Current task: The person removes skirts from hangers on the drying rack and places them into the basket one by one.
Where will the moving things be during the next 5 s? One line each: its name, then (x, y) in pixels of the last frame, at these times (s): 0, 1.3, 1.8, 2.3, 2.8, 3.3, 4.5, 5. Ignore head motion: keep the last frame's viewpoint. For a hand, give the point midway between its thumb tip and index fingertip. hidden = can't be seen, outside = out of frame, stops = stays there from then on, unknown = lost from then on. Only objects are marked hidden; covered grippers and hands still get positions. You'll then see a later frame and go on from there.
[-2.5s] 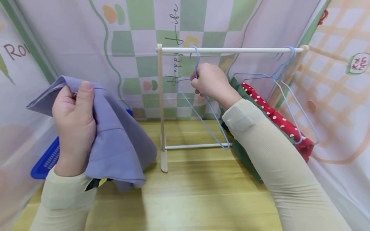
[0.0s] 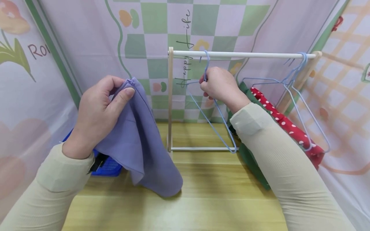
lavender skirt: (140, 140) (139, 140) (132, 141) (121, 134) (128, 117) (125, 117) (120, 125) (124, 110)
left hand: (138, 89) (138, 89) (137, 85) (131, 81) (122, 64) (123, 65) (123, 78) (123, 65)

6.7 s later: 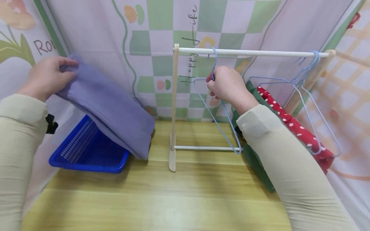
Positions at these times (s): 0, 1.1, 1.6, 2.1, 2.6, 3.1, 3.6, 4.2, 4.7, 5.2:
lavender skirt: (110, 109) (99, 119) (99, 134) (106, 139) (114, 144) (119, 146) stops
left hand: (83, 69) (67, 87) (84, 100) (106, 112) (123, 123) (129, 130) (131, 133) (132, 134) (132, 131) (138, 120)

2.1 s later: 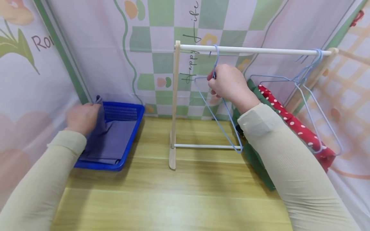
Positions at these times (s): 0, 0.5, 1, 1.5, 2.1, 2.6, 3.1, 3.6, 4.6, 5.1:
lavender skirt: (107, 138) (115, 142) (118, 143) (118, 144) (117, 146) (117, 146) (106, 141) stops
left hand: (106, 109) (123, 121) (129, 128) (131, 131) (132, 132) (132, 129) (139, 118) (156, 105) (186, 90) (190, 91)

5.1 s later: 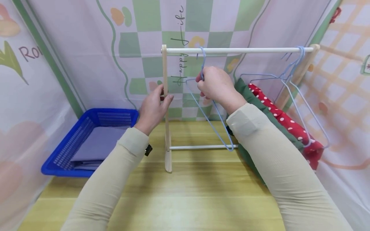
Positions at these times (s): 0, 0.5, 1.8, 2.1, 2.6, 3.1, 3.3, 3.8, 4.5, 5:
light blue wire hanger: (211, 112) (208, 111) (199, 108) stops
dark green skirt: (260, 112) (260, 112) (260, 112) (260, 112) (260, 112) (260, 112) (260, 112) (260, 112) (255, 132) (256, 132)
light blue wire hanger: (284, 93) (284, 93) (284, 93) (284, 93) (284, 93) (277, 85) (278, 85) (278, 87) (277, 89) (273, 91)
right hand: (208, 83) (207, 82) (220, 72) (238, 66) (274, 72) (289, 86) (292, 87) (297, 88) (294, 94) (286, 92)

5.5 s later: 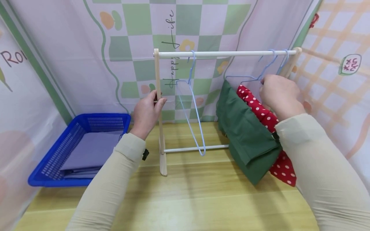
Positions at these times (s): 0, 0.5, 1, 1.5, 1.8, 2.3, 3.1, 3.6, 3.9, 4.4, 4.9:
dark green skirt: (247, 132) (243, 131) (242, 131) (240, 131) (236, 131) (233, 131) (227, 132) (224, 134) (223, 135) (220, 137) (220, 139)
light blue wire hanger: (258, 93) (255, 94) (255, 94) (253, 99) (249, 100) (244, 101) (237, 103) (234, 103) (231, 104) (228, 105) (227, 106)
right hand: (270, 90) (270, 93) (267, 93) (263, 88) (260, 85) (252, 86) (244, 83) (240, 84) (237, 84) (234, 84) (233, 85)

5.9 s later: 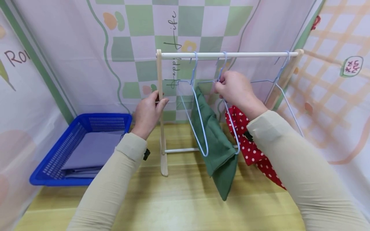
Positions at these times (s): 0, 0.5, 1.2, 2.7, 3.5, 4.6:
dark green skirt: (216, 141) (210, 141) (205, 140) (203, 139) (203, 139) (200, 139)
light blue wire hanger: (221, 108) (215, 108) (210, 108) stops
left hand: (174, 99) (174, 98) (174, 99) (187, 123) (192, 137) (189, 133)
right hand: (225, 87) (220, 86) (214, 86) stops

